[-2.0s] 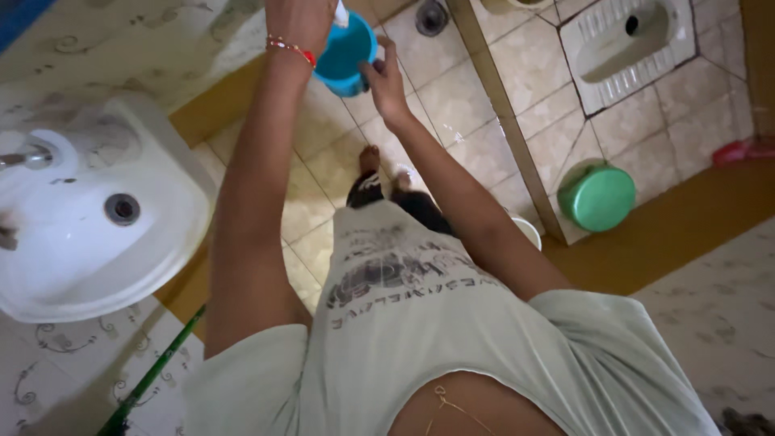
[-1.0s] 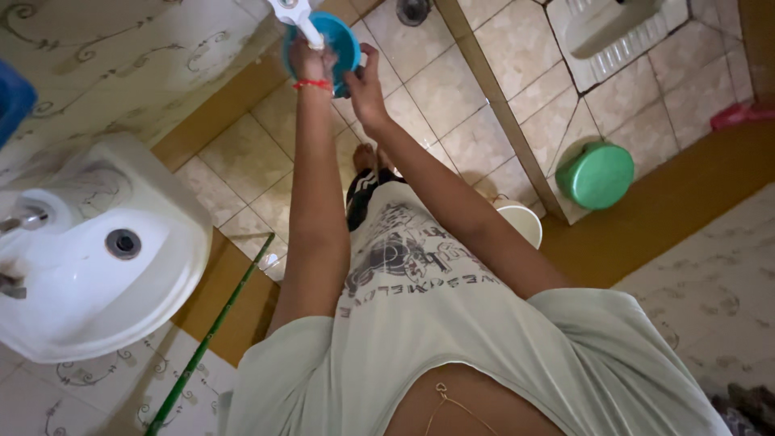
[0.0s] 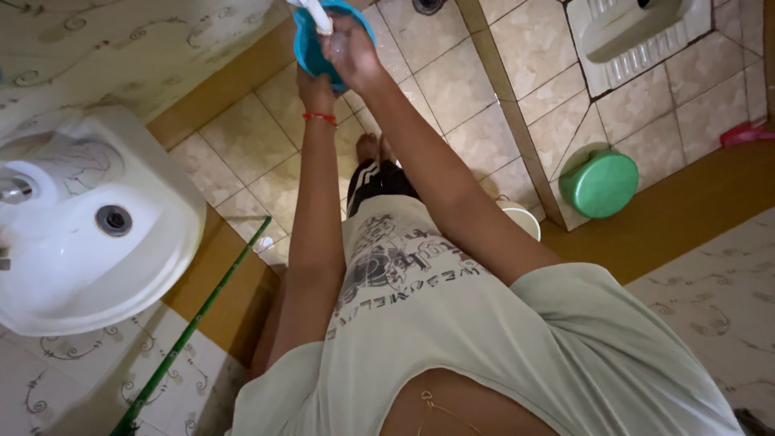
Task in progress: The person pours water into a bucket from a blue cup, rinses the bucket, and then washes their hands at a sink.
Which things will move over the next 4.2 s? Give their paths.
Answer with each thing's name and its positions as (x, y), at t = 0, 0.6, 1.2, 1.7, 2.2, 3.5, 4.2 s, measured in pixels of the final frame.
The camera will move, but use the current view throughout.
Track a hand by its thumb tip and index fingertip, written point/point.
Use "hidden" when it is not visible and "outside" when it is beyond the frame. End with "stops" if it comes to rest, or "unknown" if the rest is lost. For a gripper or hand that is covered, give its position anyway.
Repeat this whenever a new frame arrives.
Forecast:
turquoise plastic mug: (327, 46) (334, 51) (330, 59) (342, 41) (379, 121) (498, 201) (454, 144)
white plastic tap: (312, 10) (312, 10) (312, 10) outside (316, 15) outside outside
left hand: (324, 72)/(314, 43) (326, 80)/(307, 50) (297, 60)/(264, 41) outside (277, 3)/outside (447, 145)/(450, 143) (449, 146)/(456, 141)
right hand: (332, 20)/(323, 19) (433, 68)/(429, 41) (353, 65)/(352, 37) (348, 58)/(363, 21) (391, 115)/(393, 100) (485, 201)/(512, 170) (458, 148)/(446, 141)

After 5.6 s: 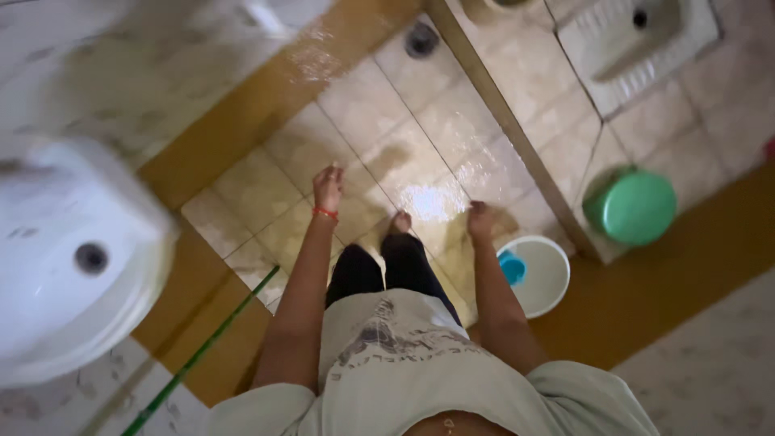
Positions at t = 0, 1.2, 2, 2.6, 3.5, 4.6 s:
chrome basin tap: (4, 240) (4, 240) outside outside stops
left hand: (335, 160)/(339, 171) outside outside outside (21, 290)/(31, 263) (24, 262)/(33, 247)
right hand: (471, 202)/(469, 194) outside outside outside (43, 282)/(27, 263) (44, 287)/(57, 285)

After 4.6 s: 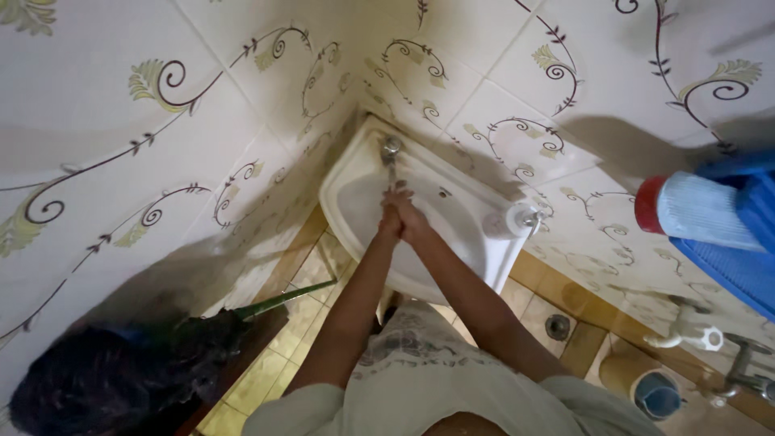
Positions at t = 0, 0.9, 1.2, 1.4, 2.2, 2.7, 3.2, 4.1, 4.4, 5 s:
left hand: (404, 183)/(408, 179) (391, 176)/(408, 175) (393, 193)/(404, 186) (410, 202)/(424, 198) (399, 191)/(406, 186) (382, 181)/(392, 174) (404, 179)/(410, 186) (396, 198)/(395, 188) (410, 211)/(423, 214) (386, 172)/(386, 173)
right hand: (385, 197)/(381, 200) (406, 194)/(399, 191) (377, 193)/(373, 193) (382, 189)/(379, 189) (379, 190)/(376, 190) (383, 201)/(377, 201) (387, 208)/(390, 214) (399, 192)/(391, 189) (383, 184)/(382, 186) (402, 187)/(396, 190)

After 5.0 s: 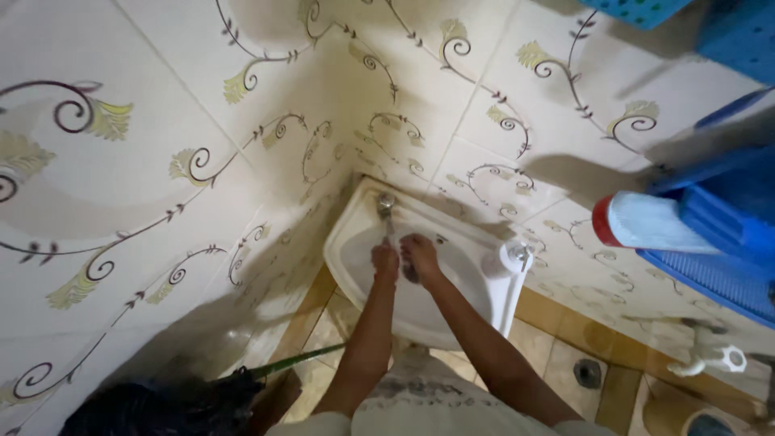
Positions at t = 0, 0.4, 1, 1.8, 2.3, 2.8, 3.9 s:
left hand: (385, 231)/(386, 231) (397, 197)/(383, 192) (416, 229)/(414, 218) (486, 350)/(473, 326) (482, 316)/(491, 311) (537, 386)/(542, 375) outside
right hand: (401, 243)/(396, 246) (390, 228)/(378, 229) (406, 233)/(404, 235) (450, 275)/(450, 275) (454, 337)/(456, 319) (533, 374)/(541, 371) outside

